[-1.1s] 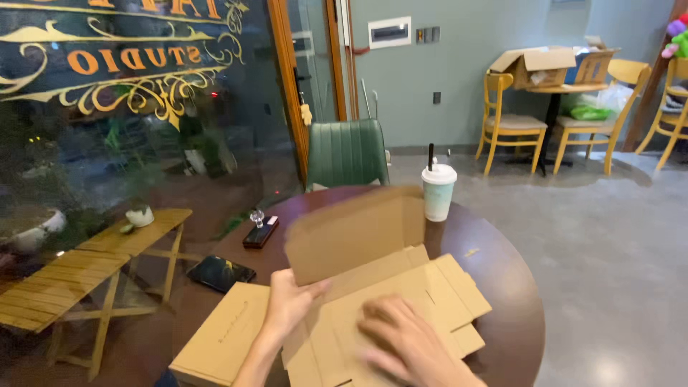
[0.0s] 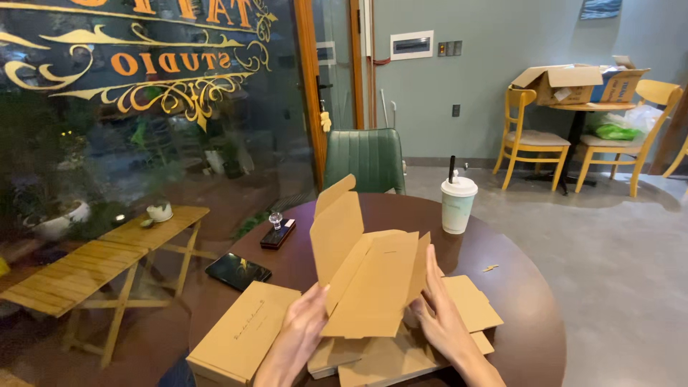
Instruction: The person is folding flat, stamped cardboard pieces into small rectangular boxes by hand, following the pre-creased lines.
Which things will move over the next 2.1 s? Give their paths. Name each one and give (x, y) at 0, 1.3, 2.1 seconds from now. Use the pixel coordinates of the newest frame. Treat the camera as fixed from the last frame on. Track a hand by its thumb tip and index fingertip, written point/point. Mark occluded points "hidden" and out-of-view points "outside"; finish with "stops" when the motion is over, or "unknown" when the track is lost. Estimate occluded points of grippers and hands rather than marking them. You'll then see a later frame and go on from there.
brown pre-creased cardboard box blank: (369, 274) (362, 274) (356, 257)
left hand: (330, 295)/(322, 287) (341, 298)/(330, 275) (332, 290)/(318, 274)
right hand: (417, 294)/(428, 248) (396, 305)/(386, 281) (387, 292)/(386, 276)

